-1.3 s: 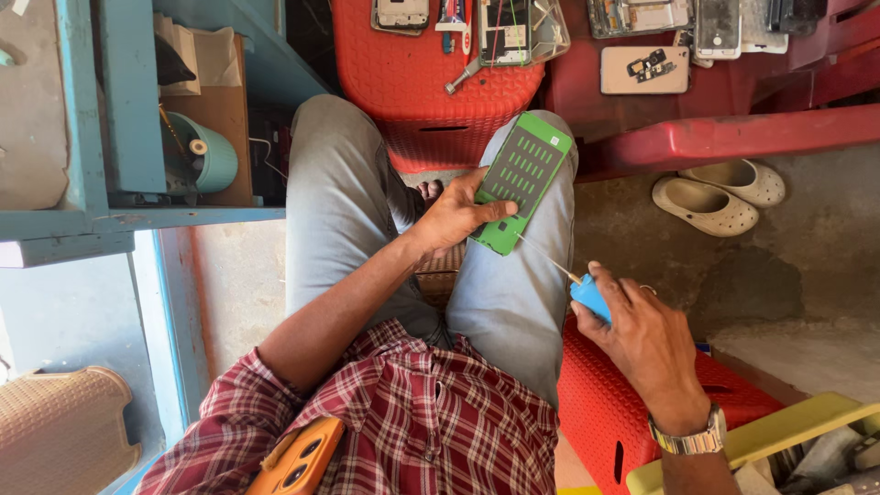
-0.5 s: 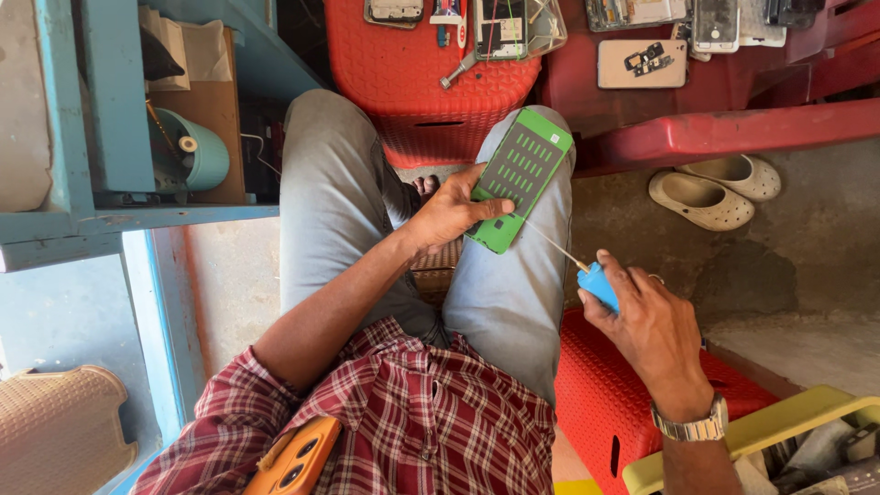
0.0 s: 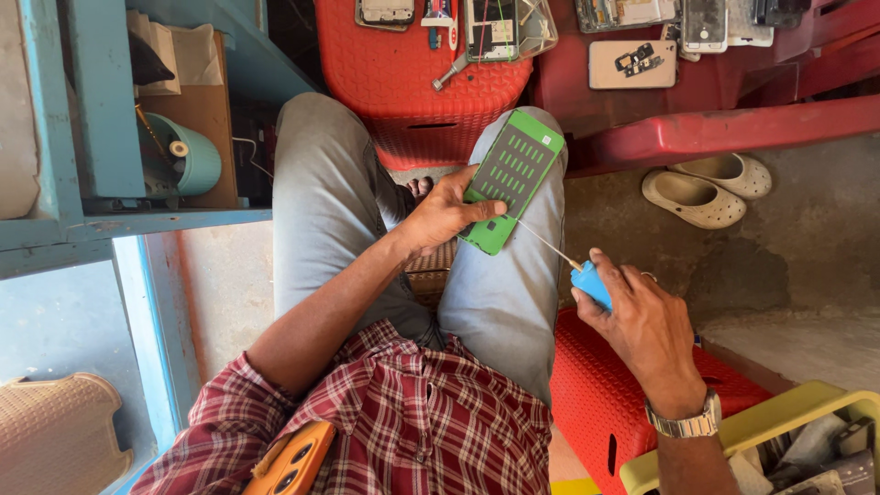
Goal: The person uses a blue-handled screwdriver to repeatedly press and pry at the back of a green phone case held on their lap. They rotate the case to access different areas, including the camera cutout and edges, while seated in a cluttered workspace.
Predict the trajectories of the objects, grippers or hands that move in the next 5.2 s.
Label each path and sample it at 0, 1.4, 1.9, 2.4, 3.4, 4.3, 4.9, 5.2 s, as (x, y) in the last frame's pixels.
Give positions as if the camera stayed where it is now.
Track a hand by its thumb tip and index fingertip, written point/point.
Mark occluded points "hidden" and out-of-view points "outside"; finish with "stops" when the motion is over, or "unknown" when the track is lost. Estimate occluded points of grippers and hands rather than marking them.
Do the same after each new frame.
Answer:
green phone back case: (510, 182) (510, 179) (508, 179) (510, 180) (518, 184) (533, 198) (523, 191) (519, 200)
blue-handled screwdriver: (588, 279) (574, 294) (568, 296) (572, 298) (590, 288) (577, 255) (584, 265) (590, 290)
left hand: (503, 207)/(507, 187) (502, 206)/(506, 183) (504, 206)/(506, 182) (503, 206)/(506, 183) (519, 215)/(512, 189) (533, 236)/(522, 209) (527, 223)/(512, 199) (522, 226)/(482, 162)
right hand: (580, 292)/(596, 249) (565, 309)/(581, 265) (560, 311)/(575, 267) (564, 312)/(581, 270) (564, 295)/(581, 278) (541, 263)/(562, 244) (551, 270)/(571, 249) (561, 288)/(579, 279)

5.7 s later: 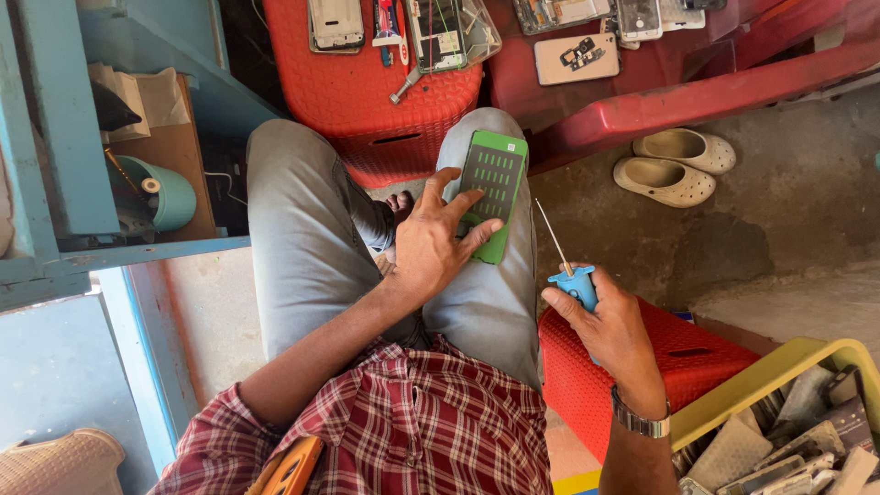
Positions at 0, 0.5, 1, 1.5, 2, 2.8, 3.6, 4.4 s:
green phone back case: (490, 195) (488, 197) (488, 197) (478, 180) (464, 165) (458, 163) (437, 151) (444, 147)
blue-handled screwdriver: (575, 286) (568, 327) (599, 323) (563, 303) (554, 285) (553, 282) (597, 283) (544, 270)
left hand: (500, 227)/(478, 191) (483, 301)/(485, 282) (421, 224)/(410, 215) (485, 202)/(490, 198) (473, 189)/(474, 186) (469, 185)/(468, 183) (453, 179)/(452, 176) (460, 172)/(462, 170)
right hand: (550, 292)/(564, 272) (548, 353)/(555, 307) (584, 344)/(583, 305) (558, 312)/(561, 286) (542, 292)/(563, 261) (539, 291)/(564, 258) (582, 285)/(612, 260) (530, 277)/(555, 243)

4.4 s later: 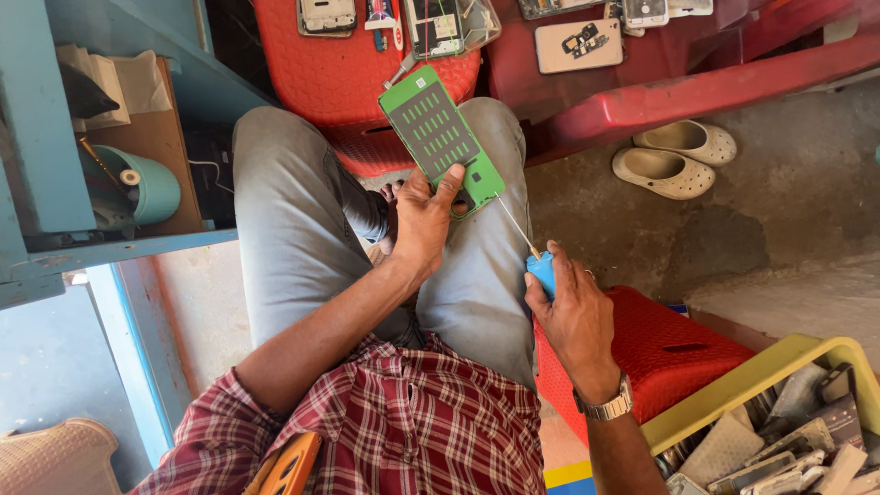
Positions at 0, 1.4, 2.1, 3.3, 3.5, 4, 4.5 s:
green phone back case: (441, 143) (443, 140) (444, 139) (443, 143) (442, 144) (442, 144) (477, 166)
blue-handled screwdriver: (543, 269) (537, 275) (537, 276) (539, 267) (536, 269) (536, 269) (573, 281)
left hand: (458, 168)/(460, 166) (461, 169)/(463, 168) (462, 169)/(462, 168) (459, 170)/(460, 169) (458, 169)/(459, 170) (458, 169)/(459, 171) (479, 199)/(437, 154)
right hand: (528, 276)/(555, 242) (525, 282)/(546, 245) (523, 283)/(546, 245) (526, 274)/(550, 239) (522, 276)/(547, 238) (523, 277)/(546, 239) (561, 284)/(577, 255)

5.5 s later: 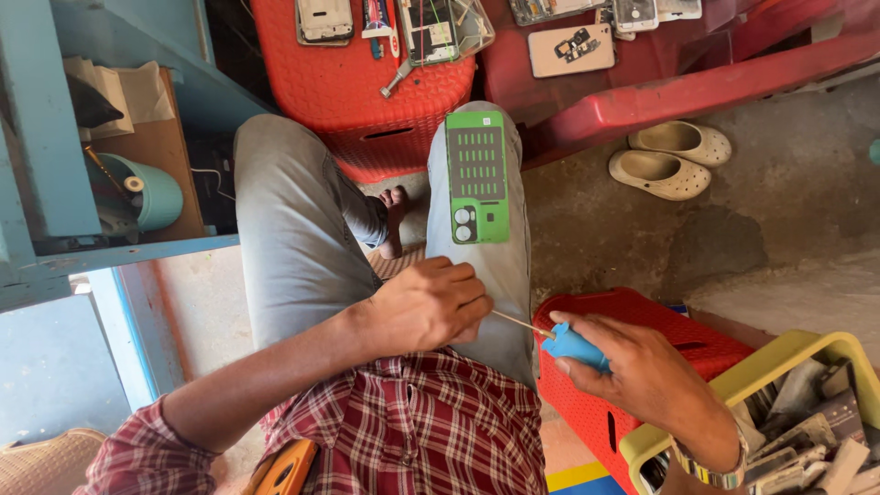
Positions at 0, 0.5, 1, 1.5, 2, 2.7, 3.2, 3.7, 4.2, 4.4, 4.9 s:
green phone back case: (477, 177) (477, 177) (477, 177) (477, 177) (455, 153) (446, 153) stops
blue-handled screwdriver: (568, 344) (570, 364) (633, 350) (561, 304) (554, 288) (545, 275) stops
left hand: (470, 321)/(473, 309) (462, 340)/(450, 334) (346, 242)/(348, 246) (454, 206)/(434, 202) (472, 197)/(471, 181) (467, 188)/(467, 187) stops
right hand: (567, 369)/(559, 312) (575, 392)/(571, 339) (629, 369)/(623, 323) (558, 317)/(557, 289) (544, 295)/(558, 267) (532, 284)/(554, 251) stops

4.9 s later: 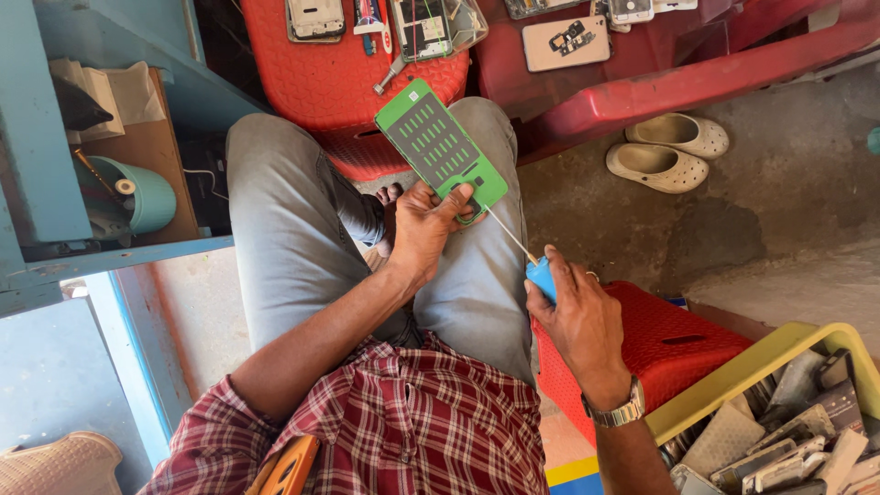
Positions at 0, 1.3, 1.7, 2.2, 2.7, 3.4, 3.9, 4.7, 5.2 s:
green phone back case: (440, 150) (447, 157) (447, 155) (448, 152) (446, 152) (442, 132) stops
blue-handled screwdriver: (542, 275) (558, 266) (557, 265) (554, 253) (550, 251) (561, 266) (565, 249) (565, 242) (568, 242)
left hand: (465, 187)/(463, 189) (465, 189)/(465, 188) (465, 190)/(466, 189) (468, 192)/(467, 189) (465, 192)/(466, 189) (472, 170)/(475, 175) stops
right hand: (530, 282)/(551, 246) (544, 274)/(569, 239) (543, 273)/(569, 237) (540, 261)/(565, 224) (537, 262)/(562, 224) (546, 274)/(566, 237) (550, 258)/(573, 218) (555, 251)/(572, 209) (556, 250)/(575, 209)

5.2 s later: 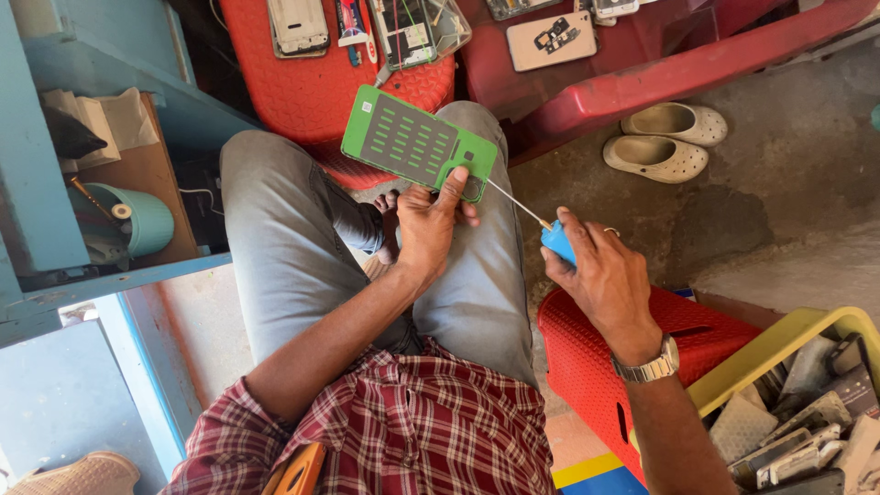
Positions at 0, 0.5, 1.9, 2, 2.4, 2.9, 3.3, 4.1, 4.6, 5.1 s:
green phone back case: (419, 143) (420, 143) (424, 142) (424, 143) (426, 147) (463, 184) (463, 186) (472, 189) stops
blue-handled screwdriver: (558, 239) (556, 243) (553, 254) (553, 253) (576, 256) (565, 261) (568, 265) (567, 297) (577, 331) (595, 326)
left hand: (461, 173)/(465, 175) (461, 174)/(465, 176) (465, 172)/(469, 189) (464, 172)/(468, 189) (470, 177)/(470, 192) (486, 225)/(414, 173) (470, 229)/(424, 186) (471, 272)/(490, 241) (468, 318)/(461, 310) (414, 285)/(410, 267)
right hand: (547, 249)/(563, 207) (546, 252)/(560, 209) (545, 266)/(558, 222) (544, 266)/(559, 222) (562, 266)/(580, 226) (557, 273)/(561, 240) (561, 276)/(566, 243) (561, 319)/(562, 274) (578, 354)/(559, 320) (605, 349)/(583, 310)

